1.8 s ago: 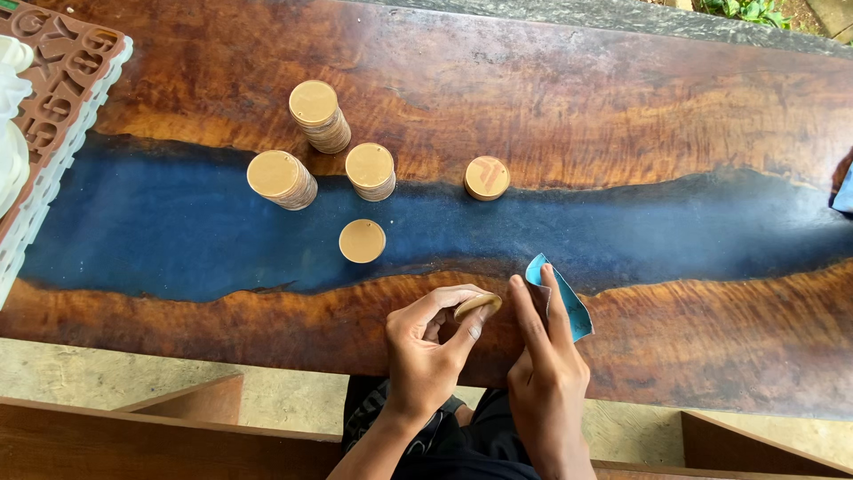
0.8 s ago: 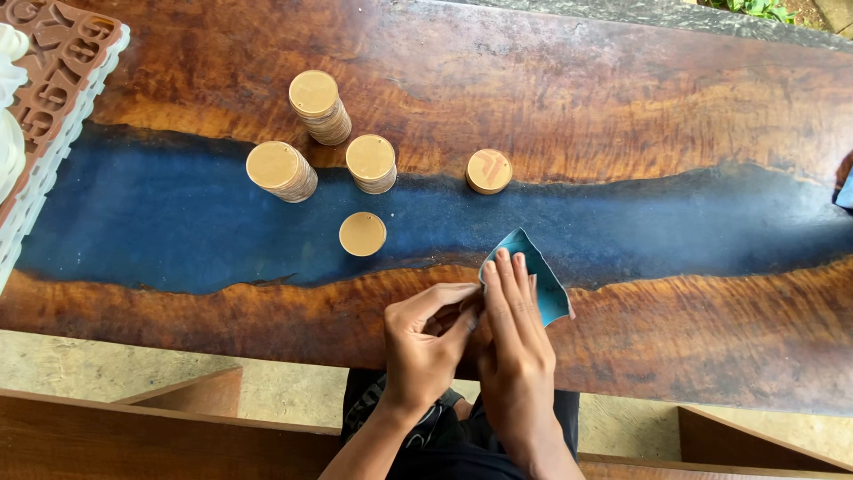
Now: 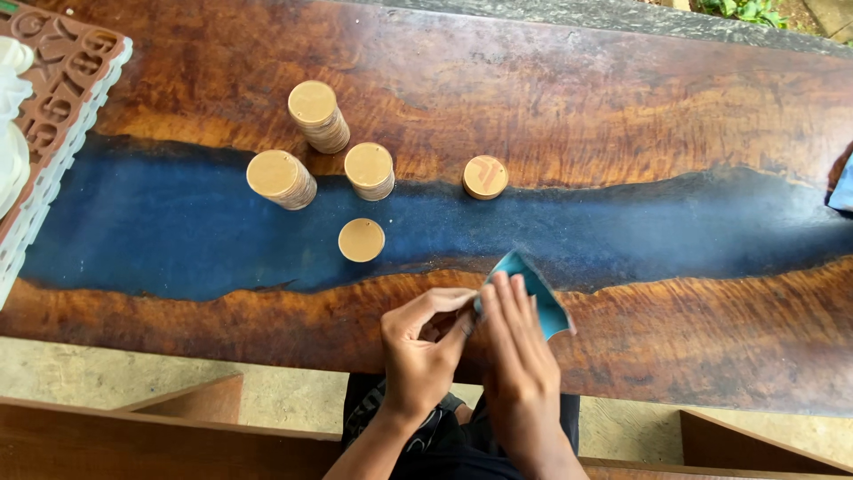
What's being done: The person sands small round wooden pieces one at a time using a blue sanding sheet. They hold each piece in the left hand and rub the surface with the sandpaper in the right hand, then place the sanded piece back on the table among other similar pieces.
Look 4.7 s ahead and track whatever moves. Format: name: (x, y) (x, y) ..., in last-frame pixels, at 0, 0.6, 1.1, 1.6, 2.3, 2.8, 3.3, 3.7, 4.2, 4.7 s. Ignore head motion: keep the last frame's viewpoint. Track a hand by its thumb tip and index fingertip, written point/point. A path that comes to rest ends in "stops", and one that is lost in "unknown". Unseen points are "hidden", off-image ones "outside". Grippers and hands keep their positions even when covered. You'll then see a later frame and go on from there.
blue sanding sheet: (530, 293) (525, 286) (520, 280) (510, 291) (520, 295) (520, 278) (522, 279) (504, 293) (503, 273) (508, 278)
plain round wooden disc: (475, 299) (473, 300) (471, 301) hidden hidden (471, 303) (470, 299) (464, 297) (457, 294) hidden
left hand: (482, 309)/(480, 298) (483, 307)/(460, 330) (480, 306)/(450, 332) (477, 308)/(454, 333) (472, 313)/(477, 302) (476, 309)/(461, 314) (471, 306)/(473, 283) (472, 311)/(466, 293) (457, 303)/(446, 300) (462, 300)/(461, 286)
right hand: (521, 350)/(490, 293) (520, 342)/(491, 291) (502, 323)/(499, 277) (493, 341)/(479, 299) (497, 349)/(487, 302) (508, 320)/(502, 274) (513, 320)/(516, 278) (473, 343)/(470, 300) (485, 316)/(493, 265) (480, 328)/(481, 284)

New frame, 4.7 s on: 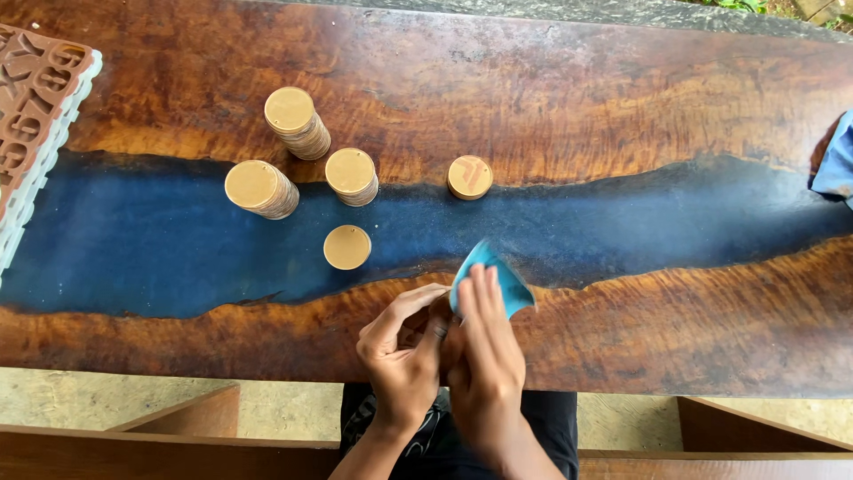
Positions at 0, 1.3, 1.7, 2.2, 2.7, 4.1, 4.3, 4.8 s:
blue sanding sheet: (493, 281) (485, 267) (502, 265) (590, 284) (602, 275) stops
plain round wooden disc: hidden hidden (457, 285) (457, 279) (366, 267) (346, 248) stops
left hand: (448, 305)/(446, 292) (405, 289)/(439, 256) (407, 279)/(462, 256) (458, 294)/(461, 265) (357, 267)/(370, 257) (470, 223)/(482, 173) (471, 198)/(479, 169) (497, 210)/(485, 150)
right hand: (468, 333)/(467, 289) (453, 316)/(437, 269) (478, 307)/(456, 262) (591, 342)/(551, 279) (594, 331)/(569, 274) stops

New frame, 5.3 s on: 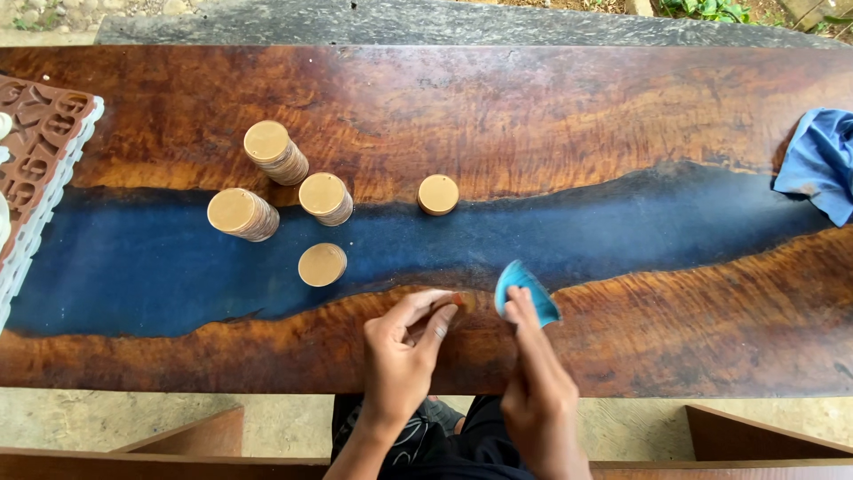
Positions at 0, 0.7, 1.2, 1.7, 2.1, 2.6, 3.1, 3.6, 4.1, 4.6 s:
blue sanding sheet: (526, 293) (493, 281) (470, 295) (461, 305) (476, 296) (487, 303) (457, 300) (480, 283) (515, 267) (490, 273)
round wooden disc with reddish streaks: (449, 303) (445, 315) hidden hidden hidden (434, 325) (434, 321) (435, 316) stops
left hand: (456, 312)/(455, 294) (446, 323)/(448, 304) (441, 328)/(440, 309) (438, 326)/(443, 314) (439, 325)/(440, 306) (444, 328)/(428, 335) (431, 324)/(412, 353) (442, 326)/(434, 328) (440, 316)/(425, 283) (440, 321)/(441, 302)
right hand: (527, 349)/(508, 308) (484, 329)/(465, 283) (452, 353)/(438, 308) (443, 355)/(427, 317) (449, 346)/(444, 303) (491, 358)/(461, 316) (445, 351)/(425, 316) (486, 353)/(451, 288) (521, 324)/(488, 270) (498, 347)/(460, 274)

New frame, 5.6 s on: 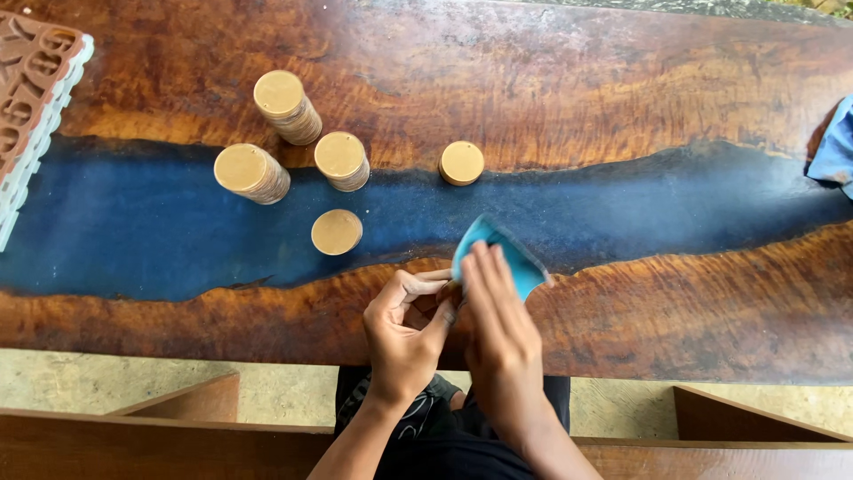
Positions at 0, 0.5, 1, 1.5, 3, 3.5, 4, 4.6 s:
blue sanding sheet: (501, 257) (528, 244) (517, 253) (483, 279) (511, 273) (497, 276) (516, 256) (536, 266)
left hand: (458, 295)/(449, 293) (459, 299)/(442, 257) (464, 298)/(451, 298) (452, 298)/(429, 302) (456, 289)/(453, 272) (459, 296)/(455, 278) (460, 294)/(455, 279) (458, 293)/(449, 283)
right hand: (489, 311)/(470, 263) (532, 312)/(502, 246) (523, 330)/(488, 257) (494, 340)/(447, 293) (508, 331)/(482, 289) (481, 318)/(457, 287) (519, 333)/(481, 262) (539, 338)/(506, 262)

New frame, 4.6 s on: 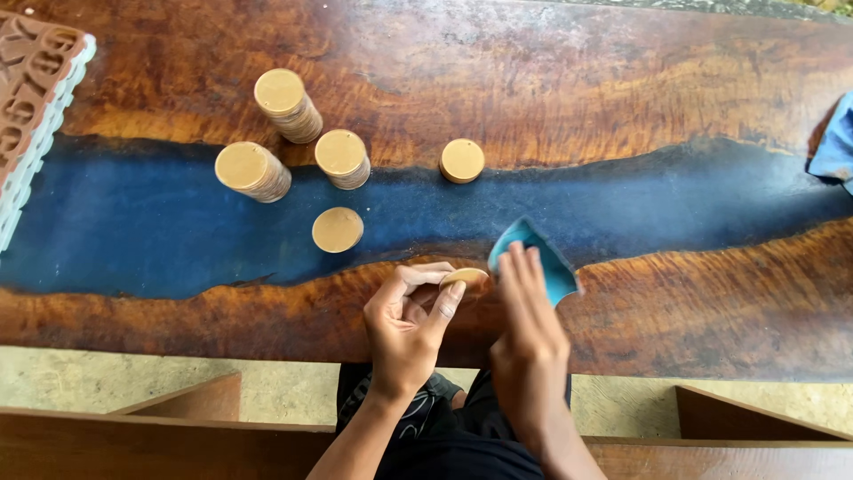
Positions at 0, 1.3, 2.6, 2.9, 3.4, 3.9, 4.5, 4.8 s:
blue sanding sheet: (536, 263) (503, 268) (535, 258) (526, 263) (498, 274) (496, 279) (530, 261) (526, 265)
left hand: (458, 290)/(449, 280) (457, 285)/(456, 270) (456, 287)/(449, 273) (457, 282)/(456, 254) (458, 291)/(456, 270) (456, 286)/(456, 267) (459, 293)/(455, 284) (464, 288)/(464, 275)
right hand: (539, 335)/(505, 259) (503, 318)/(462, 279) (544, 316)/(498, 260) (525, 314)/(493, 272) (479, 324)/(454, 285) (480, 328)/(456, 287) (537, 323)/(500, 261) (524, 324)/(496, 272)

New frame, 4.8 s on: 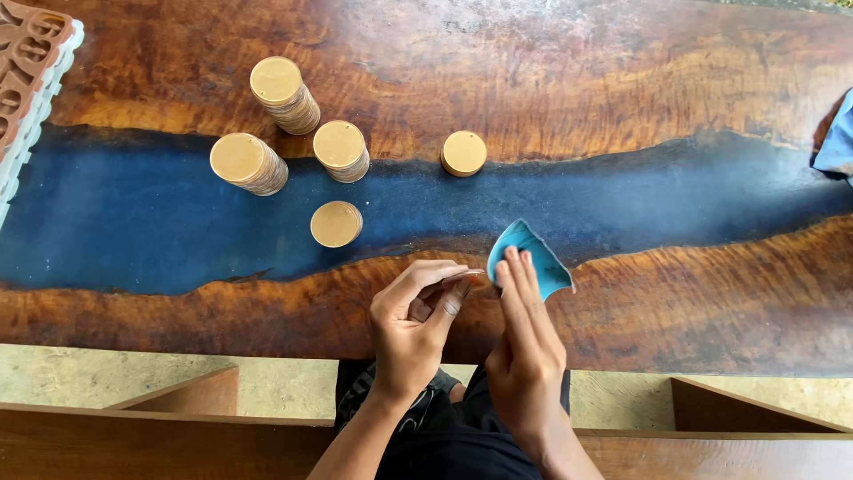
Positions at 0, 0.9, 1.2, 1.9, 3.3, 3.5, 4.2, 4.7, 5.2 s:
blue sanding sheet: (530, 261) (532, 257) (515, 271) (542, 253) (486, 286) (513, 268) (511, 266) (491, 287) (527, 251)
left hand: (467, 284)/(467, 271) (467, 288)/(464, 275) (460, 286)/(453, 271) (447, 274)/(458, 249) (412, 255)/(478, 249) (428, 264)/(486, 257) (417, 261)/(481, 250) (408, 257)/(474, 247) (468, 289)/(487, 252)
right hand: (527, 321)/(500, 269) (533, 323)/(501, 264) (522, 333)/(482, 277) (544, 316)/(508, 256) (458, 339)/(444, 291) (470, 323)/(477, 269) (483, 315)/(470, 266) (435, 395)/(448, 296) (513, 299)/(486, 252)

